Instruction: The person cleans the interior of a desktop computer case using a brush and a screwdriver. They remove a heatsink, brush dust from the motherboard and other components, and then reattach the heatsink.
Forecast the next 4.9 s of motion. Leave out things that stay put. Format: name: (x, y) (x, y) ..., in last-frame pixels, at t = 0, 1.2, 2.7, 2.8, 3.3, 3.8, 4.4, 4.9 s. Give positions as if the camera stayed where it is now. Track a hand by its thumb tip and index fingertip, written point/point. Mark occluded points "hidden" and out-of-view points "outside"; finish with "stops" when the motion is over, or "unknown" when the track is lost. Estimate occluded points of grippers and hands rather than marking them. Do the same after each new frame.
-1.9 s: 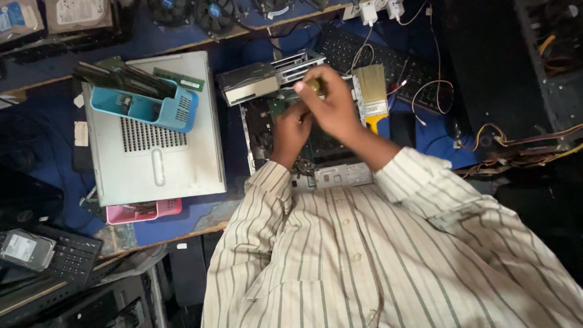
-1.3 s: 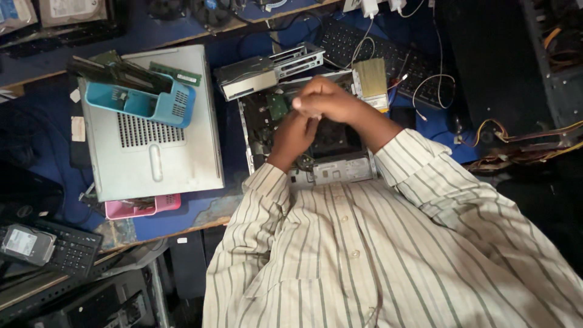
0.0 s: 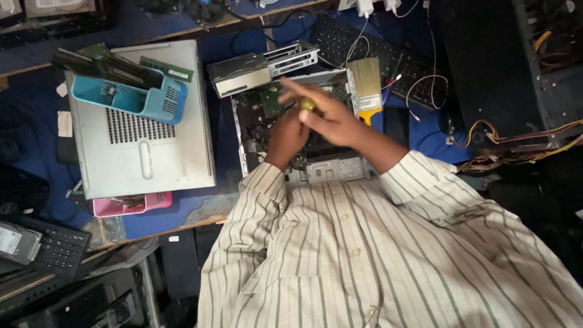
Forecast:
yellow-handled screwdriver: (307, 108) (240, 165) (268, 116) (269, 114) (313, 80) (304, 91) (296, 94) (294, 93)
CPU heatsink with black fan shroud: (326, 140) (325, 128) (321, 130) stops
left hand: (309, 117)/(308, 110) (261, 156)/(261, 151) (288, 114)/(289, 108) (289, 111)/(291, 106) (312, 101)/(311, 95) (305, 99)/(305, 96) (297, 104)/(294, 94) (296, 100)/(293, 95)
right hand: (301, 114)/(287, 82) (332, 142)/(315, 113) (331, 142)/(328, 113) (331, 141)/(327, 113) (319, 85)/(309, 67) (278, 68)/(297, 86) (308, 95)/(296, 82) (286, 91)/(293, 75)

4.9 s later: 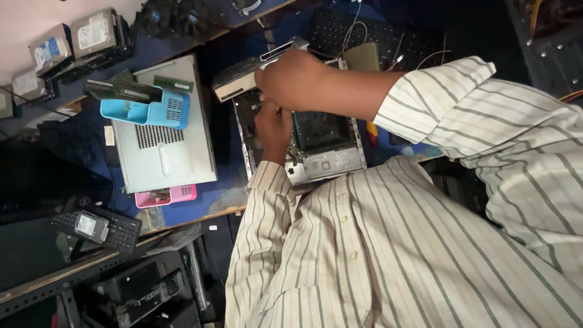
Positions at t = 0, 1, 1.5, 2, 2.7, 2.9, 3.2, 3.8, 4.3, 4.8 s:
yellow-handled screwdriver: (281, 98) (285, 97) (257, 127) (251, 177) (248, 177) (253, 156) (264, 131) (268, 122) (289, 90) (292, 94)
left hand: (287, 104)/(283, 99) (294, 106)/(289, 98) (272, 124)/(267, 123) (262, 168)/(260, 167) (261, 166)/(258, 164) (264, 146)/(259, 147) (277, 123)/(273, 121) (283, 117)/(281, 115) (303, 97)/(301, 89) (303, 106)/(301, 102)
right hand: (268, 99)/(275, 82) (283, 101)/(280, 95) (320, 127)/(310, 92) (336, 133)/(319, 112) (335, 135)/(319, 112) (334, 136)/(317, 111) (334, 135)/(323, 106) (336, 134)/(327, 107) (270, 96)/(270, 82) (269, 82)/(281, 94)

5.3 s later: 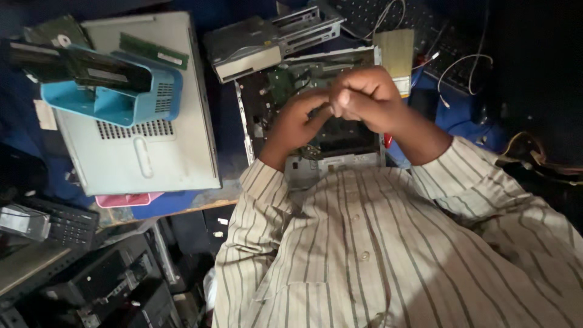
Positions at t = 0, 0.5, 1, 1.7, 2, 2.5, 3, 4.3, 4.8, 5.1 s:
yellow-handled screwdriver: (339, 101) (346, 88) (352, 91) (346, 92) (332, 99) (333, 102) (333, 106) (330, 109) (327, 114) (329, 117)
left hand: (333, 112)/(336, 98) (338, 99)/(337, 90) (338, 105)/(339, 91) (334, 105)/(337, 95) (333, 103)/(326, 94) (331, 105)/(334, 95) (333, 108)/(332, 100) (331, 111)/(330, 103) (330, 110)/(329, 102) (335, 119)/(332, 106)
right hand: (341, 94)/(340, 109) (337, 77)/(335, 90) (346, 73)/(348, 83) (324, 93)/(361, 76) (331, 111)/(334, 89) (326, 123)/(344, 96) (354, 125)/(332, 113) (345, 131)/(320, 116) (329, 143)/(314, 111) (330, 134)/(312, 119)

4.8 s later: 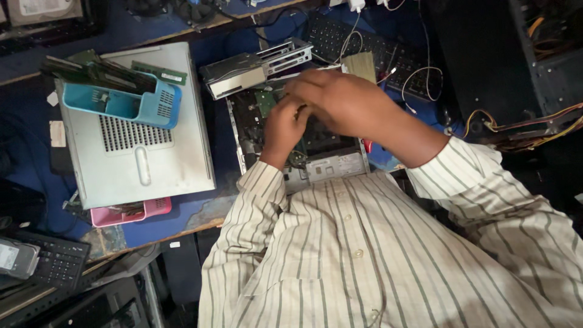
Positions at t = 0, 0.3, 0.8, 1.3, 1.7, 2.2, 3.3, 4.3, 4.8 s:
yellow-handled screwdriver: (307, 102) (308, 101) (296, 107) (244, 177) (242, 179) (234, 170) (272, 106) (294, 86) (294, 86)
CPU heatsink with black fan shroud: (328, 135) (328, 135) (328, 135) (324, 126) (319, 123) (369, 114) (362, 138) (328, 140) (308, 143)
left hand: (310, 106)/(308, 99) (315, 111)/(311, 99) (305, 110)/(300, 100) (262, 164)/(259, 161) (260, 166)/(257, 161) (253, 159)/(252, 153) (271, 131)/(264, 125) (278, 131)/(307, 122) (259, 141)/(271, 123)
right hand: (311, 117)/(294, 88) (310, 107)/(293, 94) (331, 121)/(308, 80) (325, 136)/(310, 114) (324, 139)/(306, 107) (370, 94)/(357, 78) (383, 129)/(364, 121) (345, 137)/(344, 101) (386, 125)/(415, 104)

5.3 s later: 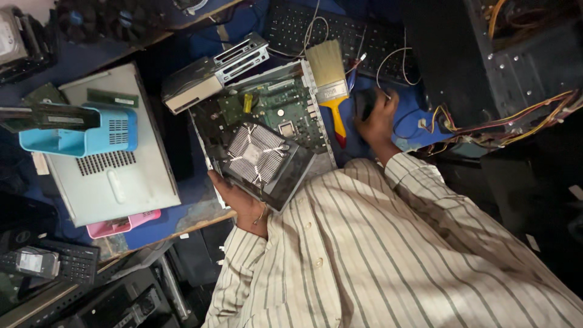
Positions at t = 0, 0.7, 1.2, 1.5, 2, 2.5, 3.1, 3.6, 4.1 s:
CPU heatsink with black fan shroud: (265, 163) (259, 160) (249, 146) (227, 134) (217, 138) (215, 138) (217, 141) (232, 130) (224, 125)
yellow-handled paintbrush: (331, 86) (328, 82) (344, 78) (318, 145) (301, 119) (285, 165) (314, 110) (247, 183) (255, 153)
left hand: (211, 172)/(225, 151) (210, 175)/(224, 151) (197, 174)/(218, 147) (181, 165)/(199, 135) (171, 176)/(190, 143) (170, 176)/(189, 139) (170, 178)/(189, 137) (191, 167)/(203, 137) (180, 162)/(200, 122)
right hand: (355, 118)/(378, 88) (326, 121)/(337, 113) (351, 125)/(359, 107) (351, 170)/(351, 154) (346, 154)/(342, 142) (333, 167)/(324, 149) (348, 149)/(349, 132) (298, 194)/(288, 174) (312, 182)/(303, 157)

